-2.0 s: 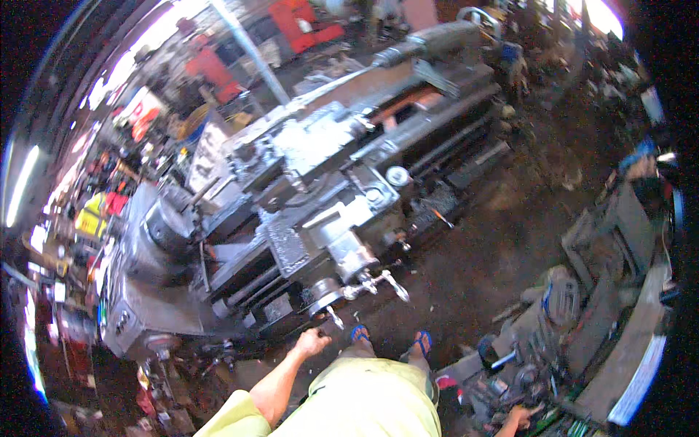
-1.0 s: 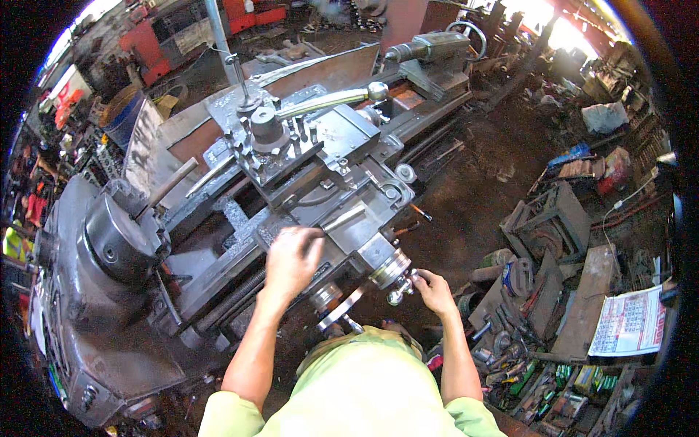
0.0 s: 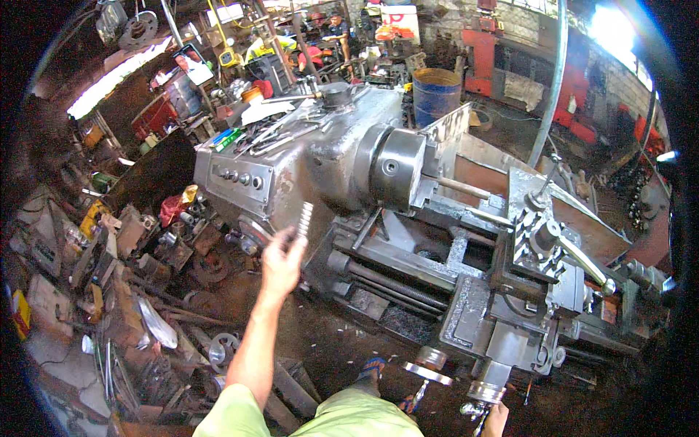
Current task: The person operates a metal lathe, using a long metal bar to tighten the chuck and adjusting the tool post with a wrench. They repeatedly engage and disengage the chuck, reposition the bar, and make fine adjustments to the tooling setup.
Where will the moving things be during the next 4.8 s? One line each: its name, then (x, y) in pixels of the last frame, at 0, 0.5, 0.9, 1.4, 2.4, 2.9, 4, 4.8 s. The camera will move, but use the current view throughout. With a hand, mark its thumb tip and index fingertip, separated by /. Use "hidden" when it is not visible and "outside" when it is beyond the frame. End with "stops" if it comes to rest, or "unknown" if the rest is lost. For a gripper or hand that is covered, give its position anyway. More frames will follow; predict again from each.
short threaded metal rod: (305, 222) (252, 143) hidden hidden hidden hidden hidden hidden
left hand: (302, 239)/(294, 230) (251, 149)/(249, 137) (260, 134)/(253, 123) (287, 147)/(284, 140) (286, 147)/(281, 141) (291, 148)/(287, 144) (303, 153)/(300, 152) (300, 152)/(293, 152)
right hand: (495, 399)/(482, 404) (499, 406)/(492, 408) (502, 407)/(498, 411) (485, 419)/(488, 424) (441, 412)/(444, 416) (471, 423)/(479, 426) (464, 415)/(472, 417) (481, 423)/(486, 427)

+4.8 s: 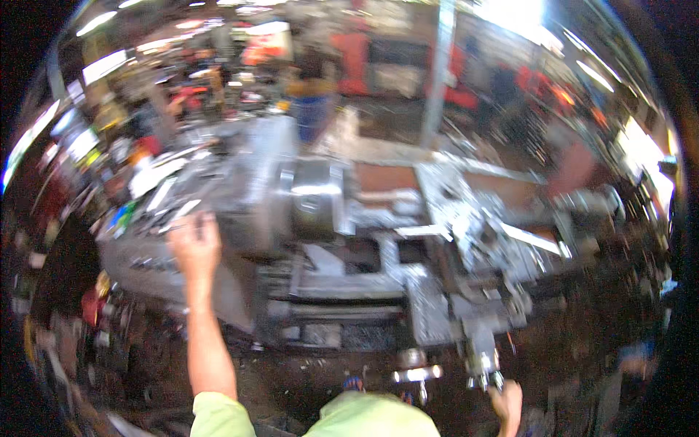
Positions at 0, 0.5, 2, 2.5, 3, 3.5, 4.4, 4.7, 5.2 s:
square steel tool post with boring bar: (481, 232) (481, 232) (471, 247) (468, 251) (469, 253) (488, 252) stops
ball-ended tool post locking lever: (533, 239) (533, 239) (533, 239) (506, 219) (522, 212) (522, 212) (520, 219) (531, 238) (520, 220)
left hand: (206, 216)/(198, 217) (322, 221)/(323, 217) (490, 218)/(499, 217) (488, 221)/(489, 220) (461, 217)/(466, 208) (476, 277)/(462, 244) (480, 274)/(478, 225) (480, 273)/(474, 222) (478, 271)/(469, 226)
right hand: (489, 390)/(495, 390) (486, 395)/(493, 390) (548, 383)/(557, 373) (524, 191)/(527, 191) (564, 247)/(562, 242) (570, 272)/(570, 268) (521, 215)/(527, 207) (534, 243)/(542, 237) (523, 207)/(526, 208)

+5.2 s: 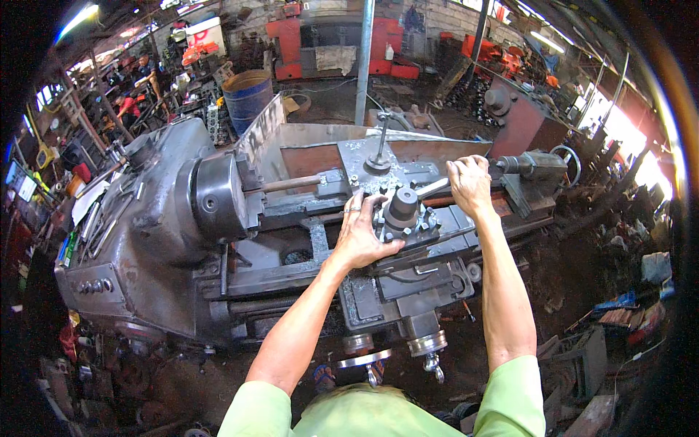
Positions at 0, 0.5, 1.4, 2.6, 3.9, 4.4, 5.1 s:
ball-ended tool post locking lever: (444, 182) (450, 204) (455, 206) (444, 199) (361, 132) (376, 159) (459, 206)
small metal hammer: hidden hidden hidden hidden (464, 432) outside (450, 265)
left hand: (398, 244)/(381, 197) (397, 243)/(380, 195) (401, 241)/(381, 192) (304, 436)/(297, 433) (367, 161)/(363, 136) (392, 176)/(381, 163) (443, 216)/(438, 195)
right hand: (446, 168)/(452, 168) (458, 209)/(472, 206) (460, 217)/(478, 211) (446, 212)/(466, 192) (447, 436)/outside outside (442, 281)/(454, 272)

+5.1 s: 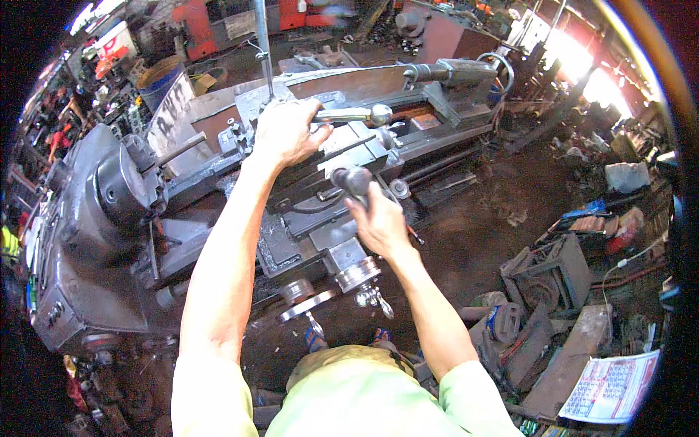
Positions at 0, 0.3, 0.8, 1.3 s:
ball-ended tool post locking lever: (344, 115) (350, 115) (345, 109) (269, 95)
small metal hammer: (353, 181) (347, 189) (356, 177) (444, 338)
left hand: (328, 130)/(318, 110) (333, 131)/(319, 115) (326, 127)/(313, 102) (268, 109)/(256, 88)
right hand: (348, 201)/(363, 189) (342, 202)/(358, 196) (348, 197)/(364, 192) (440, 351)/(445, 351)

